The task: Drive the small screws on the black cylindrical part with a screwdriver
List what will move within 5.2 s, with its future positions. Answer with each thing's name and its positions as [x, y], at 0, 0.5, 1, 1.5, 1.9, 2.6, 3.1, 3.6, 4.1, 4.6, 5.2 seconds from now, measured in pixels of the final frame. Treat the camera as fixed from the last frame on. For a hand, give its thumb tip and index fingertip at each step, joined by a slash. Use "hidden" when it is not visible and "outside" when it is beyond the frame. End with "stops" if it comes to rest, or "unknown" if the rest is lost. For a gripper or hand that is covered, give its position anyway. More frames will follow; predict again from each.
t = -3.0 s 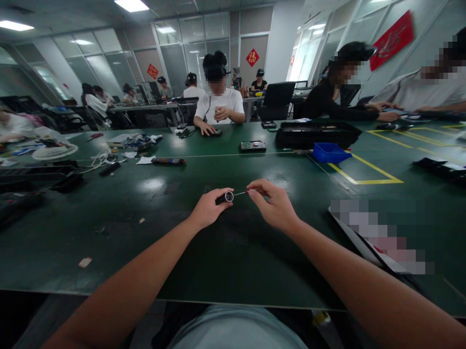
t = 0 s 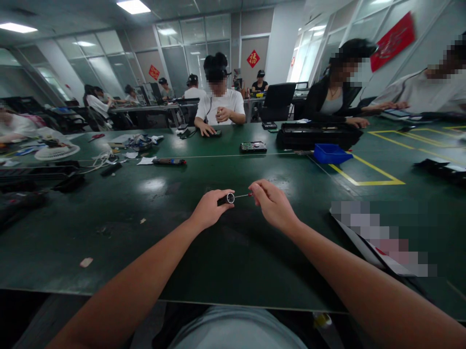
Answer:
small red-handled screwdriver: [249, 195] [249, 193] [251, 189] [253, 189] [252, 190] [251, 190] [251, 193] [251, 192] [256, 189] [252, 189] [249, 192]
right hand: [255, 186]/[249, 191] [255, 186]/[251, 186] [259, 179]/[254, 184] [261, 178]/[258, 184] [258, 181]/[255, 186] [254, 183]/[255, 190] [257, 184]/[251, 186] [257, 184]/[255, 184] [266, 176]/[264, 183] [258, 180]/[256, 185] [255, 184]/[250, 190]

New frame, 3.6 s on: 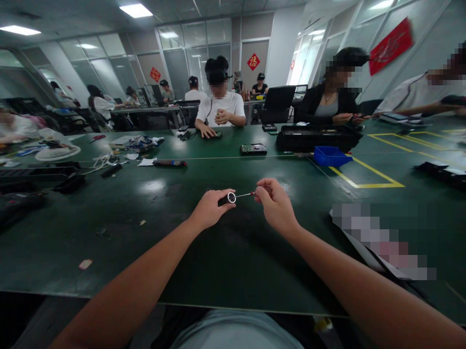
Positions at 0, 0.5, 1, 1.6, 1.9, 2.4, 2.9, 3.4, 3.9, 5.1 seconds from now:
right hand: [257, 187]/[255, 186] [266, 178]/[264, 185] [258, 182]/[255, 187] [255, 186]/[250, 192] [254, 188]/[248, 192] [260, 180]/[257, 186] [260, 181]/[258, 186] [252, 185]/[255, 195] [255, 185]/[250, 190] [261, 180]/[258, 186]

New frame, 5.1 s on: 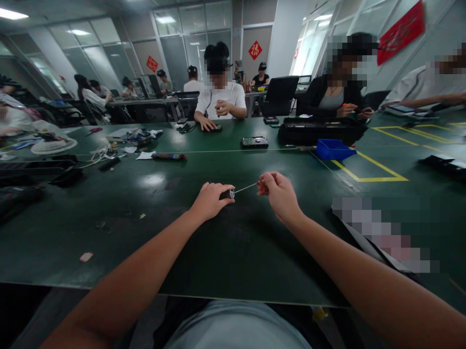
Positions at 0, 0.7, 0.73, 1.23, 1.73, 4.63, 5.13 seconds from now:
left hand: [234, 200]/[235, 189] [234, 198]/[234, 189] [233, 197]/[233, 189] [240, 200]/[240, 196] [235, 203]/[235, 201] unknown
right hand: [263, 173]/[260, 179] [259, 178]/[257, 183] [259, 178]/[257, 183] [259, 178]/[256, 183] [257, 179]/[254, 184] [253, 182]/[251, 186] [253, 182]/[250, 186]

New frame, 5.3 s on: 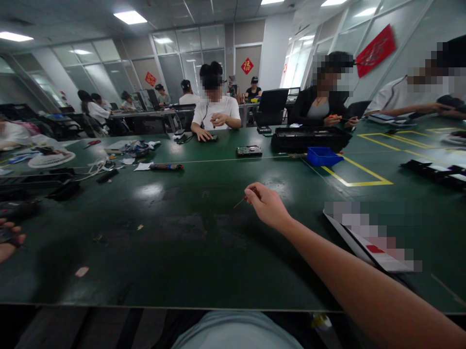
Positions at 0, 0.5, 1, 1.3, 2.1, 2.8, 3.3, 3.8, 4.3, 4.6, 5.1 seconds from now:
black cylindrical part: hidden [118, 186] [244, 216] [233, 213] [227, 201] stops
right hand: [247, 191]/[245, 195] [247, 191]/[245, 195] [251, 190]/[248, 189] [252, 187]/[250, 189] [253, 183]/[252, 187] [246, 191]/[256, 199] [248, 194]/[247, 192] [252, 190]/[247, 186] [254, 186]/[251, 180] [255, 186]/[248, 188] [253, 184]/[251, 185]

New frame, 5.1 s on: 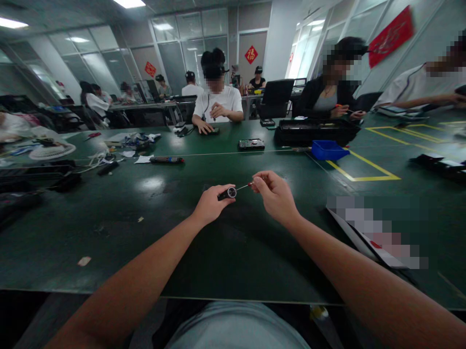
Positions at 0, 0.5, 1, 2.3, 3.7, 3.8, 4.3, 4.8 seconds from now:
black cylindrical part: [228, 194] [229, 193] [229, 194] [227, 194] [228, 194] [228, 194] [228, 195] [220, 183]
small dark insert piece: hidden hidden hidden hidden hidden hidden [236, 197] [242, 207]
left hand: [234, 200]/[236, 186] [235, 198]/[237, 185] [235, 199]/[237, 186] [234, 200]/[235, 187] [231, 199]/[236, 187] [232, 199]/[236, 187] [233, 201]/[236, 190] [225, 185]/[226, 178]
right hand: [255, 177]/[253, 179] [265, 171]/[263, 179] [260, 173]/[257, 178] [255, 180]/[253, 178] [259, 177]/[256, 181] [260, 177]/[256, 180] [255, 180]/[254, 184] [254, 178]/[253, 184]

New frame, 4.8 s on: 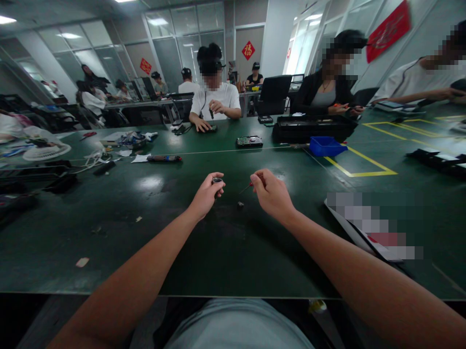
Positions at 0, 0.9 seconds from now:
black cylindrical part: [218, 181] [235, 202]
left hand: [223, 183]/[224, 176] [240, 208]/[241, 204]

